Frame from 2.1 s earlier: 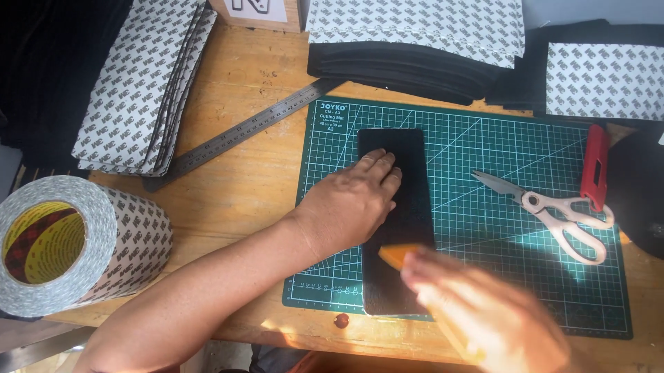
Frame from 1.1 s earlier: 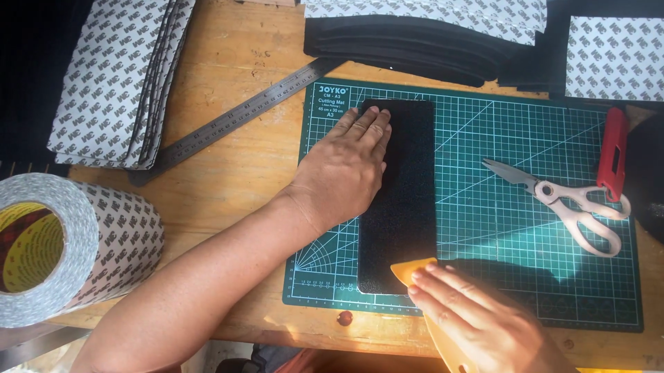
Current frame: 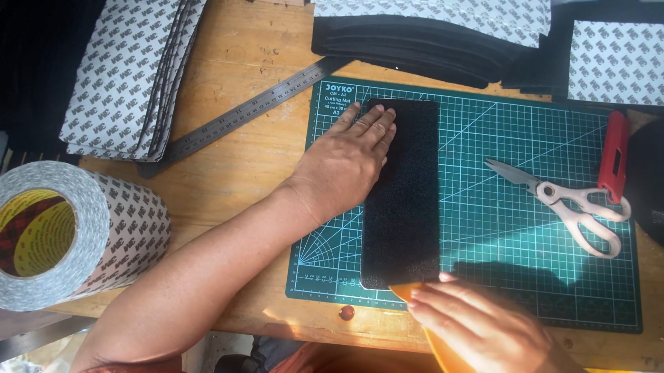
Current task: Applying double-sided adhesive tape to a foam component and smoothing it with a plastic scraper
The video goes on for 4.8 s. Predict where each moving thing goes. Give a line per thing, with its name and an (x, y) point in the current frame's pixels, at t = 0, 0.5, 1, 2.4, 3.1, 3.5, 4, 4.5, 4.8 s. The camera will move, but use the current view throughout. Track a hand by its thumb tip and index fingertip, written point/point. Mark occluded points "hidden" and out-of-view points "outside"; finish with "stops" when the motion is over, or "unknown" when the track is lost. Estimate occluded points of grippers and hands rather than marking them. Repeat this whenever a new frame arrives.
black foam strip with white patterned tape backing: (402, 194) (402, 194) (408, 196) (426, 198) (429, 212) (427, 203) (408, 212) (394, 190) (394, 190)
orange plastic scraper: (432, 329) (503, 150) (494, 166) (531, 155) (544, 141) (558, 139) (510, 154) (455, 175) (451, 202)
left hand: (384, 159)/(394, 126) (405, 171)/(398, 140) (419, 180)/(404, 142) (457, 215)/(433, 148) (409, 187)/(411, 148) (431, 225)/(432, 188) (414, 174)/(421, 151) (404, 167)/(423, 135) (400, 172)/(418, 135)
right hand: (447, 331)/(419, 299) (493, 145)/(470, 178) (493, 153)/(445, 171) (530, 145)/(501, 173) (535, 151)/(498, 143) (526, 144)/(512, 131) (484, 155)/(480, 135) (458, 187)/(441, 150) (471, 221)/(435, 176)

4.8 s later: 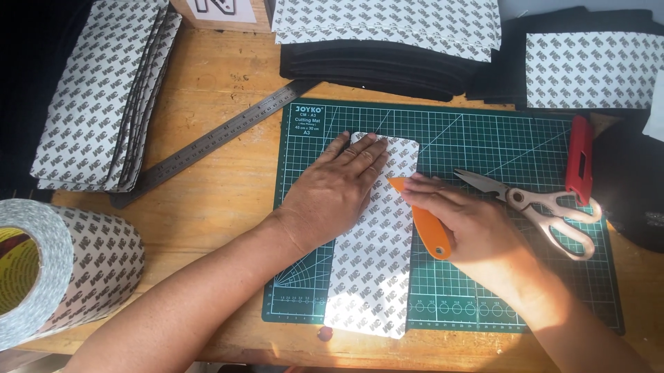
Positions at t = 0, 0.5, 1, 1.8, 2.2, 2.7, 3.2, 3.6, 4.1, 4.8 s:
orange plastic scraper: (422, 218) (437, 283) (422, 210) (435, 317) (457, 322) (425, 329) (458, 287) (390, 228) (388, 168) (404, 145)
left hand: (372, 190)/(387, 153) (380, 187)/(387, 152) (374, 160)/(377, 132) (393, 190)/(374, 140) (392, 190)/(373, 140) (392, 190)/(374, 140) (383, 181)/(374, 137) (354, 174)/(366, 130) (363, 172)/(369, 133) (357, 175)/(368, 133)
right hand: (444, 235)/(404, 193) (456, 283)/(413, 253) (432, 223)/(398, 190) (449, 325)/(408, 289) (511, 370)/(427, 299) (421, 339)/(397, 305) (469, 344)/(430, 259) (425, 236)/(385, 199) (410, 180)/(383, 142) (421, 166)/(393, 119)

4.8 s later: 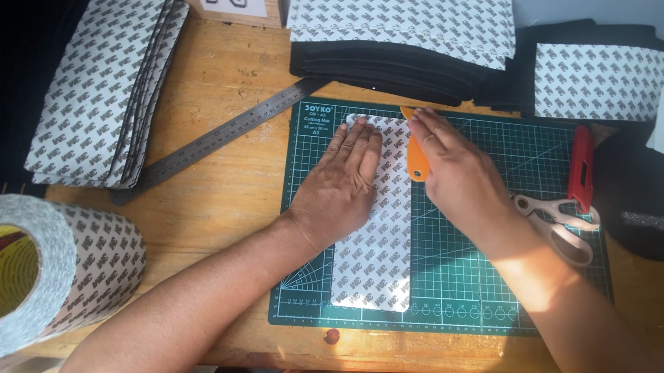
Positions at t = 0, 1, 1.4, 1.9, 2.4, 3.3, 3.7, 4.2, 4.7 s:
black foam strip with white patterned tape backing: (376, 211) (376, 211) (376, 211) (376, 211) (377, 212) (372, 221) (381, 224) (382, 221) (382, 217)
orange plastic scraper: (415, 148) (403, 191) (418, 142) (466, 149) (467, 142) (470, 141) (463, 145) (451, 142) (405, 191)
left hand: (367, 176)/(380, 134) (366, 186)/(382, 132) (367, 183)/(383, 134) (364, 182)/(384, 127) (364, 176)/(380, 123) (397, 177)/(401, 134) (407, 196)/(405, 150) (423, 261)/(401, 202) (426, 265)/(399, 200)
right hand: (430, 170)/(405, 121) (424, 204)/(399, 169) (434, 157)/(418, 123) (466, 143)/(442, 169) (469, 137)/(452, 158) (466, 140)/(441, 154) (430, 161)/(432, 165) (441, 161)/(438, 143) (421, 193)/(392, 171)

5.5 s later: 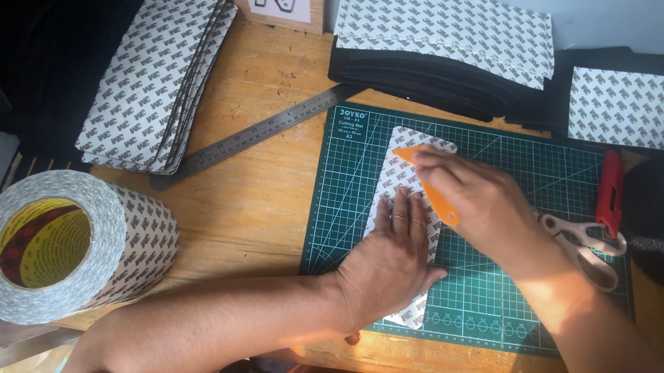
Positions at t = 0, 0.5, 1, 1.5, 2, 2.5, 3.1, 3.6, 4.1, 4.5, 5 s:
black foam strip with white patterned tape backing: (407, 226) (407, 226) (407, 226) (407, 226) (407, 226) (407, 226) (407, 226) (407, 226) (407, 226) (424, 214) (430, 213)
orange plastic scraper: (428, 185) (408, 167) (415, 181) (408, 172) (417, 160) (425, 171) (447, 164) (456, 181) (451, 283) (518, 305) (432, 252)
left hand: (446, 276)/(424, 210) (445, 273)/(422, 210) (445, 274)/(422, 210) (445, 272)/(421, 211) (446, 272)/(425, 209) (445, 272)/(424, 211) (453, 280)/(421, 207) (403, 188)/(419, 161) (402, 190)/(417, 156) (399, 180)/(378, 160) (396, 183)/(400, 159)
right hand: (437, 188)/(419, 169) (430, 183)/(399, 149) (423, 185)/(408, 163) (426, 187)/(405, 157) (431, 179)/(411, 142) (441, 187)/(425, 153) (449, 177)/(444, 155) (461, 190)/(445, 174) (466, 283)/(432, 256) (496, 303)/(486, 284) (460, 260)/(407, 232)

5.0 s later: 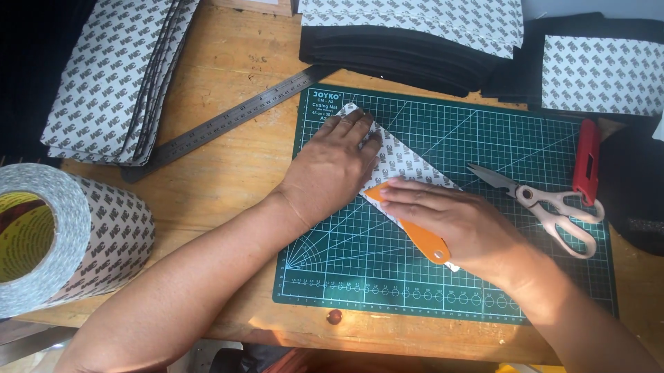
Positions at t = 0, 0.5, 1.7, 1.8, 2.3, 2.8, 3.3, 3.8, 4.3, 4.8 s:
black foam strip with white patterned tape backing: (409, 188) (409, 186) (407, 193) (406, 194) (408, 196) (403, 208) (402, 217) stops
orange plastic scraper: (411, 225) (460, 282) (448, 174) (472, 169) (546, 155) (497, 188) (476, 183) (461, 181) (458, 168) (457, 149)
scissors with pale pink handles: (536, 202) (536, 202) (536, 202) (536, 202) (558, 192) (561, 186) (567, 186) stops
left hand: (375, 159)/(378, 135) (377, 161)/(379, 134) (388, 198)/(392, 174) (387, 198)/(392, 174) (392, 202)/(386, 176) (384, 207)/(397, 179) (404, 233)/(407, 186) (393, 234)/(414, 160) (390, 238)/(418, 154) (389, 236)/(410, 143)
right hand: (440, 232)/(384, 206) (472, 291)/(428, 265) (426, 191)/(433, 212) (446, 185)/(452, 210) (508, 157)/(527, 209) (461, 205)/(459, 206) (448, 197)/(492, 230) (435, 200)/(473, 232) (435, 185)/(471, 214) (436, 166)/(459, 190)

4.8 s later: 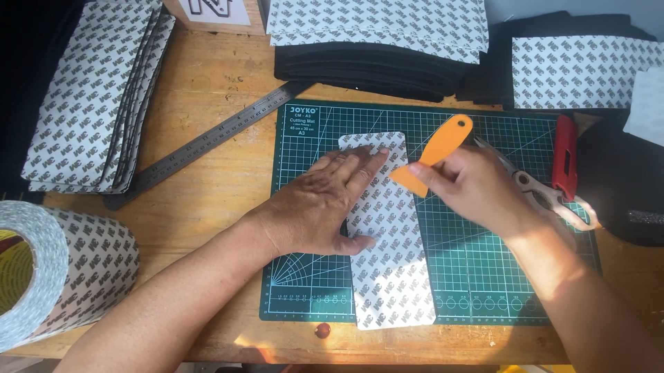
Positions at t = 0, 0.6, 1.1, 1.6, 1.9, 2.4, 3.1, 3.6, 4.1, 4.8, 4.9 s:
orange plastic scraper: (432, 155) (442, 123) (450, 108) (435, 171) (419, 212) (415, 172) (381, 186) (382, 155) (473, 122) (444, 146) (435, 150)
left hand: (372, 246)/(384, 153) (372, 246)/(370, 186) (370, 244)/(381, 192) (379, 245)/(381, 191) (393, 248)/(383, 190) (392, 248)/(384, 191) (395, 247)/(374, 188) (386, 249)/(368, 207) (395, 231)/(368, 196) (358, 153)/(348, 98) (349, 142)/(332, 92)
right hand: (412, 173)/(438, 195) (422, 140)/(446, 163) (423, 124)/(444, 155) (423, 170)/(415, 147) (441, 212)/(408, 177) (443, 174)/(402, 139) (403, 182)/(360, 153) (394, 156)/(366, 135) (447, 144)/(448, 151) (431, 160)/(409, 157) (425, 173)/(404, 167)

